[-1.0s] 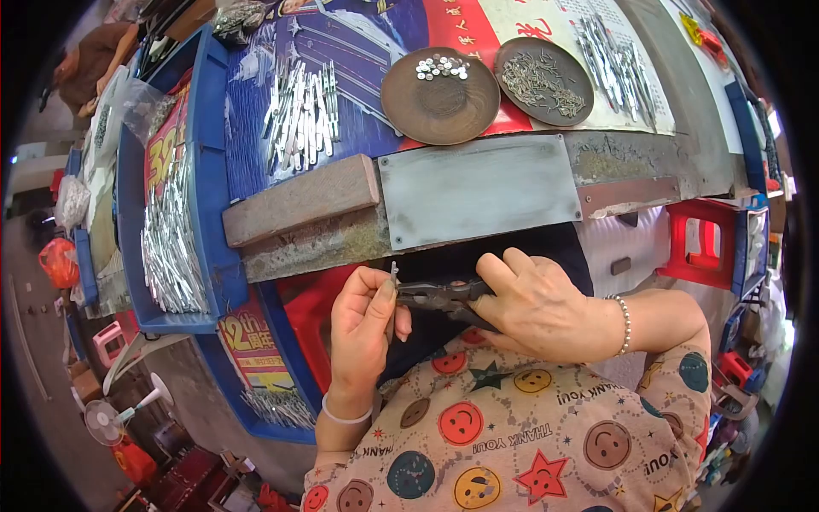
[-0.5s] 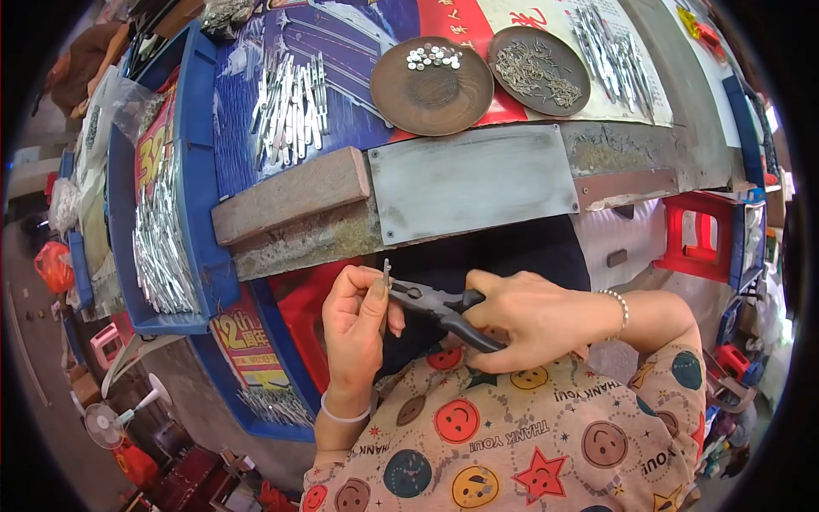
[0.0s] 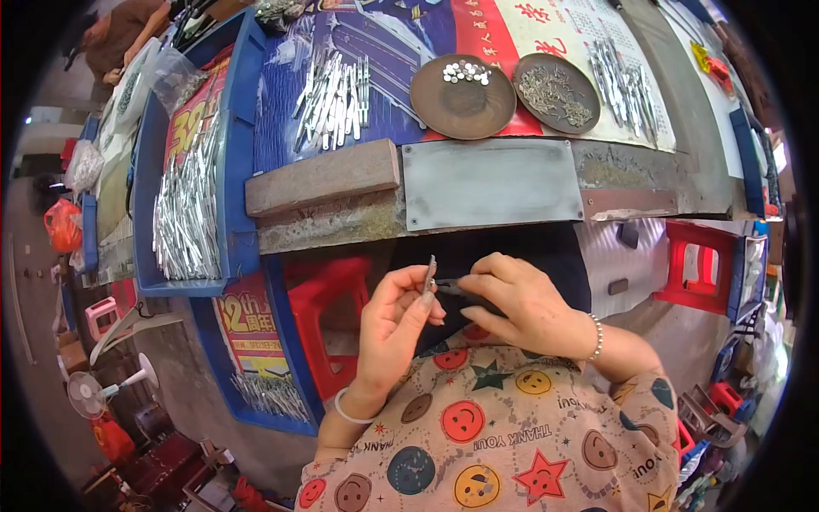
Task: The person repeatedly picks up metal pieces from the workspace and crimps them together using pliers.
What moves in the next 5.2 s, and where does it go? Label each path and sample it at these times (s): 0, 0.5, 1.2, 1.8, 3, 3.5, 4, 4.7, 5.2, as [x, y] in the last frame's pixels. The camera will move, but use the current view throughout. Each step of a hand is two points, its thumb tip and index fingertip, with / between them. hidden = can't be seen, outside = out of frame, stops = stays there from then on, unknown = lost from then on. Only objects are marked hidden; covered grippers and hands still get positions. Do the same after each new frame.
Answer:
black-handled pliers: [461, 288] [472, 287] [488, 285] [488, 285] [469, 288] [474, 301] [467, 291] [481, 290] [482, 273]
thin silver metal piece: [430, 278] [455, 305] [447, 289] [448, 297] [274, 425] hidden hidden hidden hidden
left hand: [431, 297]/[431, 270] [452, 331]/[446, 299] [446, 315]/[439, 302] [444, 319]/[436, 306] [276, 413]/[257, 404] outside unknown
right hand: [471, 313]/[468, 287] [445, 315]/[453, 311] [442, 304]/[455, 297] [448, 303]/[448, 302] [494, 308]/[476, 284] [480, 326]/[489, 310] [477, 316]/[489, 300] [485, 326]/[488, 321] [484, 304]/[486, 296]

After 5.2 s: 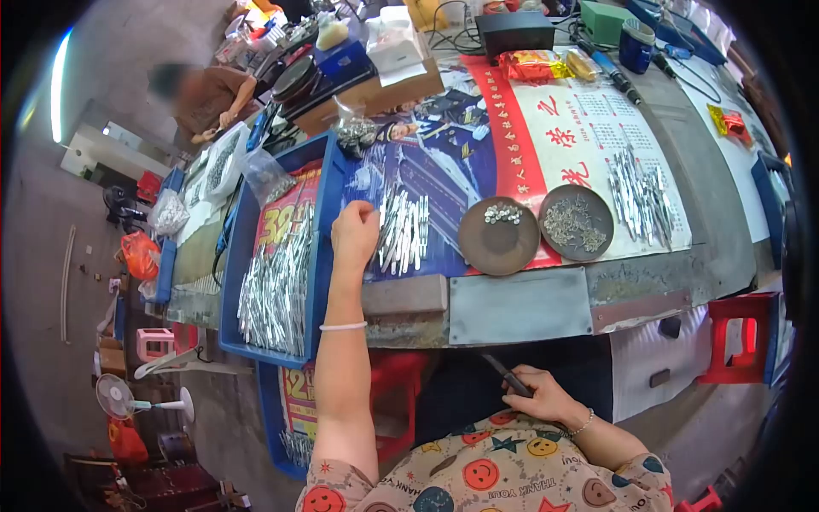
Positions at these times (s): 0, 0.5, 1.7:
black-handled pliers: [508, 376] [503, 379] [486, 392]
left hand: [373, 212]/[367, 209] [358, 204]/[358, 207] [397, 270]/[397, 258]
right hand: [506, 401]/[510, 394] [507, 406]/[513, 399] [483, 425]/[486, 418]

